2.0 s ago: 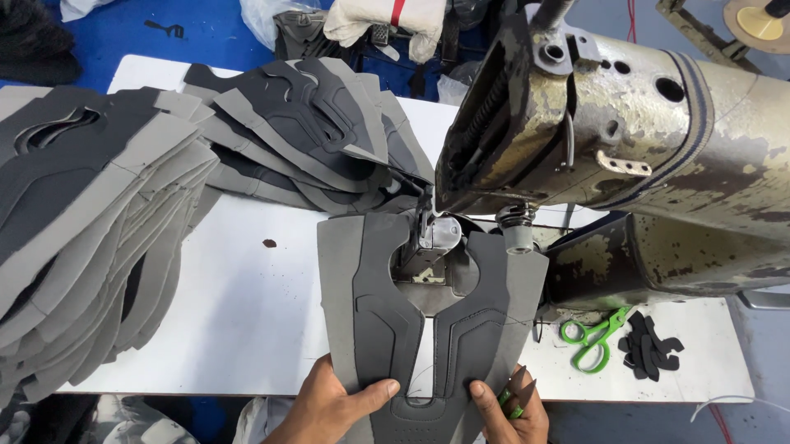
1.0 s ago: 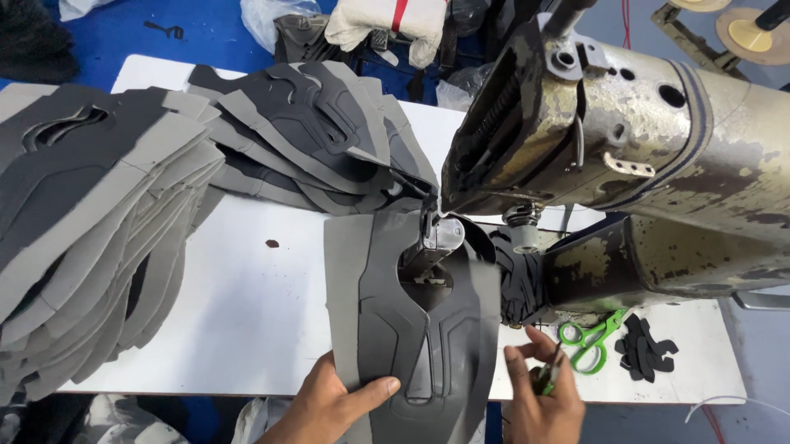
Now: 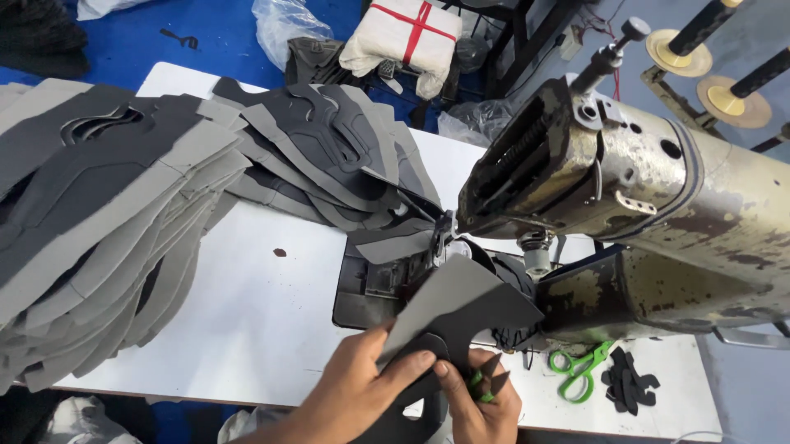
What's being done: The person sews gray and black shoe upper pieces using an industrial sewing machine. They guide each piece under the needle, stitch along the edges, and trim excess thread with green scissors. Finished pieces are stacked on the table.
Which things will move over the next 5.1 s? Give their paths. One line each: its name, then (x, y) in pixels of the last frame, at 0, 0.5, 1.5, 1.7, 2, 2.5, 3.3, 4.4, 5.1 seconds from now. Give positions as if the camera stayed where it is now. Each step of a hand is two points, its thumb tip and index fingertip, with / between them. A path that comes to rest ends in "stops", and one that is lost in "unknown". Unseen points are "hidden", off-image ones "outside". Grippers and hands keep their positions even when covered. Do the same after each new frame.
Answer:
green-handled thread snips: (485, 380) (470, 364) (436, 287) (437, 276) (457, 272) (460, 277) (469, 280) (523, 356) (524, 341)
gray and black shoe upper: (438, 333) (409, 332) (380, 272) (376, 262) (388, 273) (389, 279) (407, 264) (432, 283) (436, 274)
left hand: (426, 358)/(420, 332) (434, 319)/(429, 316) (415, 238)/(425, 236) (412, 233)/(422, 231) (415, 232)/(419, 236) (419, 252)/(400, 238) (423, 242)/(430, 229) (427, 272)/(426, 262) (431, 253)/(427, 241)
right hand: (439, 368)/(451, 356) (433, 355)/(435, 368) (405, 266)/(395, 279) (409, 261)/(401, 281) (428, 262)/(422, 270) (432, 268)/(426, 281) (450, 267)/(444, 283) (471, 346)/(508, 313) (470, 326)/(494, 303)

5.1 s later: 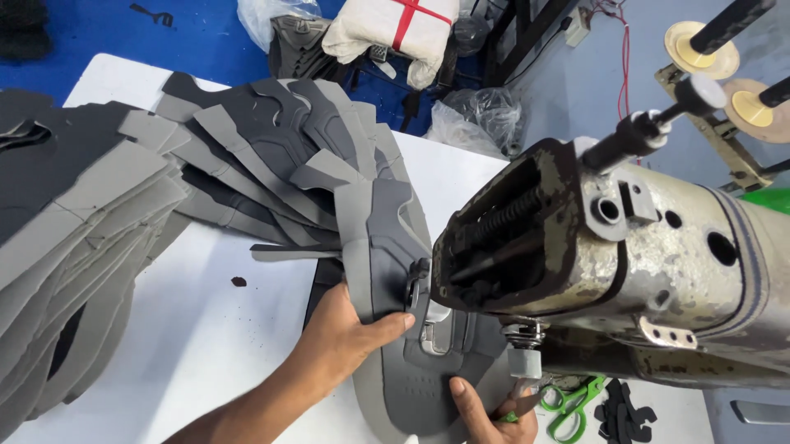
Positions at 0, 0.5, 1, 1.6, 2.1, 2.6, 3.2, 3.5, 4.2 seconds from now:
green-handled thread snips: (518, 409) (479, 427) (439, 413) (386, 382) (302, 333) (387, 426) (484, 349) stops
gray and black shoe upper: (420, 321) (415, 303) (413, 304) (396, 294) (376, 300) (397, 301) (386, 310) (385, 317) (387, 310)
gray and black shoe upper: (327, 176) (327, 176) (327, 176) (208, 229) (172, 231) (216, 177) (277, 168) stops
left hand: (409, 319)/(406, 296) (401, 314)/(398, 285) (346, 279)/(311, 212) (287, 278)/(274, 235) (259, 283)/(239, 254) (302, 240)/(302, 227) (389, 309)/(380, 283) (389, 307)/(380, 281) (388, 298)/(385, 272)
right hand: (456, 385)/(486, 357) (485, 384)/(465, 368) (434, 395)/(416, 390) (359, 366)/(359, 370) (301, 299)/(287, 322) (359, 403)/(376, 363) (451, 328)/(460, 309) stops

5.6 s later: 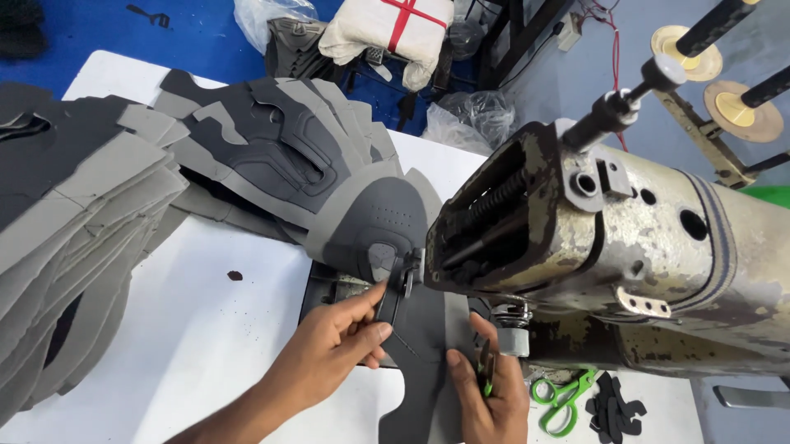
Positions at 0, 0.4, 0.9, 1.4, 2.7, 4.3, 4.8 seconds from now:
green-handled thread snips: (486, 370) (474, 352) (440, 369) (477, 317) hidden hidden hidden
gray and black shoe upper: (401, 290) (398, 276) (395, 279) (391, 273) (394, 234) (316, 260) (316, 260)
gray and black shoe upper: (49, 173) (49, 173) (49, 173) (49, 173) (49, 173) outside (292, 429)
left hand: (388, 328)/(385, 280) (391, 295)/(396, 245) (389, 310)/(387, 263) (388, 304)/(390, 234) (394, 245)/(390, 239) outside outside
right hand: (454, 356)/(476, 322) (444, 343)/(451, 318) (414, 356)/(422, 327) (446, 301)/(441, 307) (505, 304)/(503, 298) (496, 388)/(482, 381) unknown

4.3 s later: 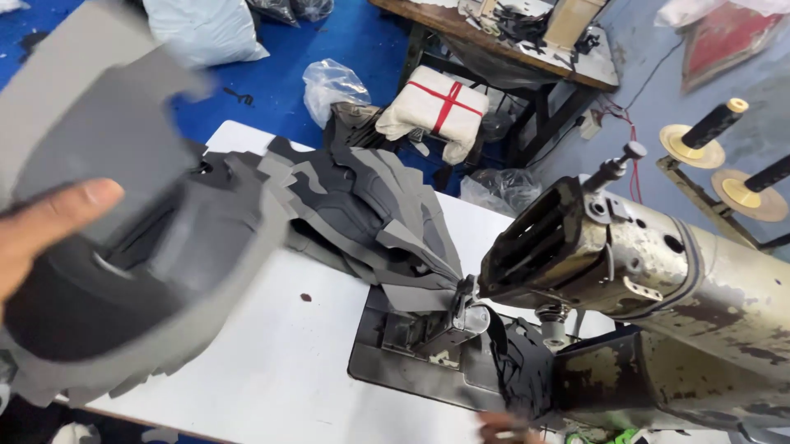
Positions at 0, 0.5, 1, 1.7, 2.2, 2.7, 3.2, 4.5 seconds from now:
green-handled thread snips: hidden hidden hidden (461, 396) (458, 400) (494, 393) (465, 392) (509, 442)
gray and black shoe upper: (130, 216) (376, 370) (430, 381) (395, 371) (392, 376) (406, 372) (408, 365) (423, 367)
left hand: (114, 199)/(127, 187) (333, 441)/(346, 412) (408, 439)/(413, 390) (392, 408)/(395, 398) (398, 433)/(397, 407) (399, 433)/(396, 391) (399, 435)/(399, 392) (408, 410)/(406, 374)

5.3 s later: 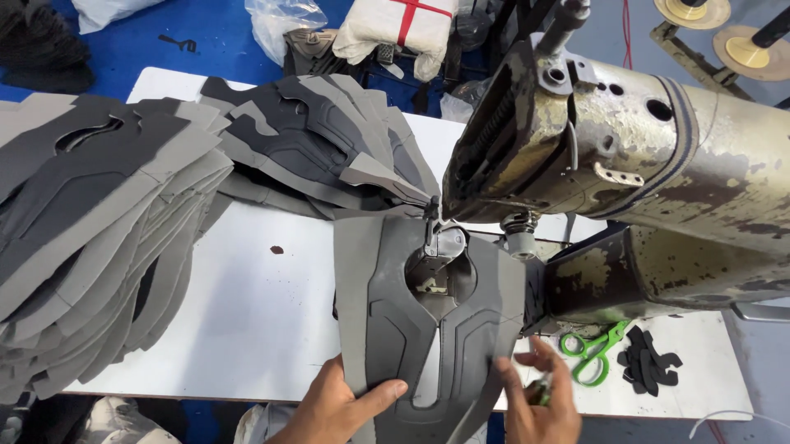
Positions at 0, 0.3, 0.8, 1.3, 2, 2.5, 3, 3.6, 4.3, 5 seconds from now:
green-handled thread snips: (539, 388) (497, 374) (471, 354) (485, 373) (456, 323) (437, 296) (443, 269) (457, 277) (559, 298) (535, 346)
gray and black shoe upper: (426, 333) (428, 341) (396, 349) (421, 328) (377, 264) (373, 219) (373, 211) (372, 220) (418, 207) (427, 226)
left hand: (399, 386)/(397, 350) (401, 403)/(403, 363) (398, 414)/(398, 389) (424, 349)/(419, 329) (416, 279)/(422, 276) (405, 252)/(417, 236) (407, 234)/(410, 235) (406, 247)/(403, 233) (410, 235)/(411, 227) (419, 258)/(419, 244)
right hand: (503, 367)/(533, 346) (456, 362)/(469, 330) (421, 356)/(433, 334) (442, 356)/(450, 342) (419, 316)/(419, 330) (401, 278)/(397, 290) (411, 257)/(411, 275) (426, 263)/(419, 270) (527, 276)/(529, 276) (481, 337)/(512, 304)

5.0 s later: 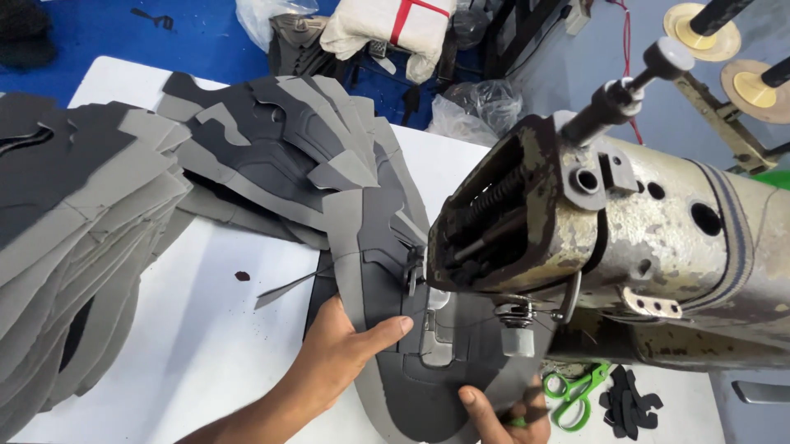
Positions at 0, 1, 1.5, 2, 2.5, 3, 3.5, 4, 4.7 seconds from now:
green-handled thread snips: (525, 413) (520, 397) (466, 414) (433, 410) (390, 387) (311, 344) (313, 378) (445, 377) (461, 345)
gray and black shoe upper: (346, 173) (346, 173) (346, 173) (346, 173) (268, 204) (229, 231) (279, 155) stops
gray and black shoe upper: (420, 321) (414, 312) (407, 290) (406, 298) (406, 298) (378, 299) (398, 313) (394, 306) (377, 292)
left hand: (406, 324)/(406, 300) (411, 318)/(405, 301) (398, 309)/(396, 277) (340, 259)/(312, 204) (305, 259)/(296, 218) (276, 301)/(258, 267) (257, 275)/(259, 276) (395, 279)/(391, 231) (383, 285)/(378, 260)
right hand: (467, 396)/(503, 361) (471, 369)/(498, 347) (445, 391)/(441, 382) (439, 390)/(417, 406) (401, 388)/(397, 389) (298, 303)/(293, 323) (295, 384)/(297, 373) (419, 353)/(436, 321) (436, 328)/(443, 304)

